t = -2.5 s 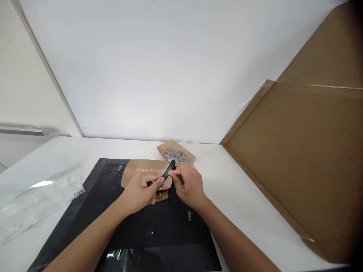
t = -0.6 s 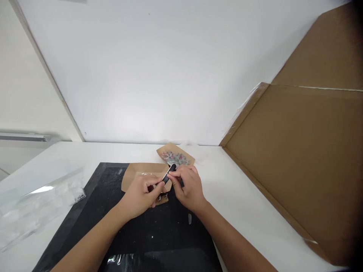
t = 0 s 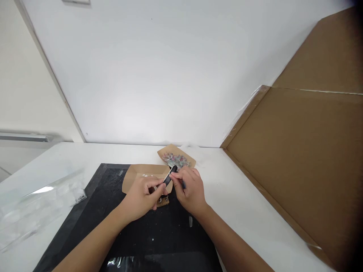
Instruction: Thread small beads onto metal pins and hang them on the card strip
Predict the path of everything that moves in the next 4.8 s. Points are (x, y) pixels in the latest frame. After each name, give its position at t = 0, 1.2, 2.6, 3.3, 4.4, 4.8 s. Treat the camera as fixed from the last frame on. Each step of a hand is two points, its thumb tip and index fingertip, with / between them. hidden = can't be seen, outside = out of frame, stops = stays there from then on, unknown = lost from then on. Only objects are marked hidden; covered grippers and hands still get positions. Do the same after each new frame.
small clear nail tip: (171, 175) (169, 176) (171, 174) (170, 174) (165, 180) (164, 181)
right hand: (173, 175)/(173, 180) (171, 177)/(171, 182) (173, 176)/(174, 182) (171, 176)/(172, 182) (169, 179)/(169, 184) (168, 181)/(167, 185)

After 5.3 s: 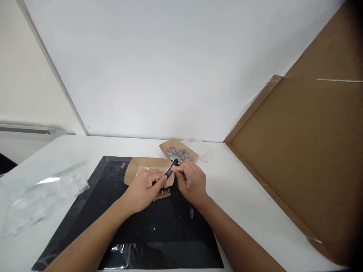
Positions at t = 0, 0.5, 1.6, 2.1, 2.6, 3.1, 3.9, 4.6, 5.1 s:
small clear nail tip: (172, 168) (169, 173) (172, 168) (171, 169) (170, 171) (174, 166) (167, 173) (167, 173) (170, 169)

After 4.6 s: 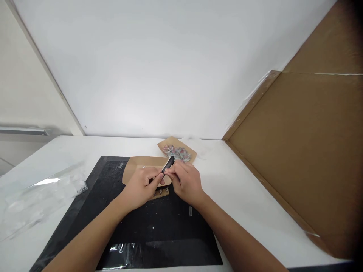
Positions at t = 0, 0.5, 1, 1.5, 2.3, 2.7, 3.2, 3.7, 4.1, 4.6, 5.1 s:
small clear nail tip: (164, 171) (167, 167) (165, 172) (170, 166) (173, 163) (170, 165) (175, 162) stops
right hand: (168, 169)/(169, 174) (169, 168)/(170, 172) (167, 170)/(167, 175) (171, 167)/(171, 172) (175, 163)/(175, 168) (173, 166)/(173, 170) (177, 163)/(177, 167) (175, 163)/(175, 167) stops

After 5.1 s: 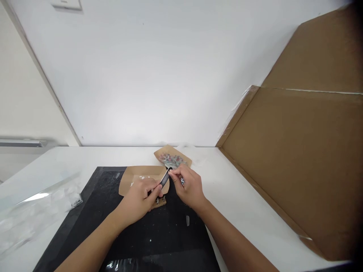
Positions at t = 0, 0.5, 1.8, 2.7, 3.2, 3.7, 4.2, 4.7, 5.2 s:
small clear nail tip: (169, 172) (167, 175) (166, 175) (168, 172) (165, 177) (163, 178) (167, 173) (165, 177) (164, 178)
left hand: (162, 185)/(160, 198) (161, 183)/(159, 197) (161, 182)/(159, 194) (159, 184)/(160, 192) stops

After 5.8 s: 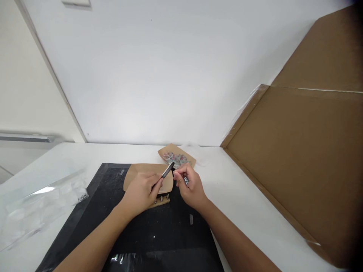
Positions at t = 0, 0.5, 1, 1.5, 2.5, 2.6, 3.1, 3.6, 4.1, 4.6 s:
small clear nail tip: (174, 172) (174, 171) (174, 171) (171, 173) (173, 171) (173, 170) (172, 171) (171, 172) (169, 175) (167, 176)
right hand: (176, 173)/(177, 176) (175, 170)/(177, 173) (174, 170)/(177, 172) (172, 174)/(174, 177) (174, 171)/(175, 175) (176, 171)/(176, 174) (174, 172)/(175, 176) (173, 173)/(173, 176) (170, 176)/(171, 179) (170, 177)/(171, 179)

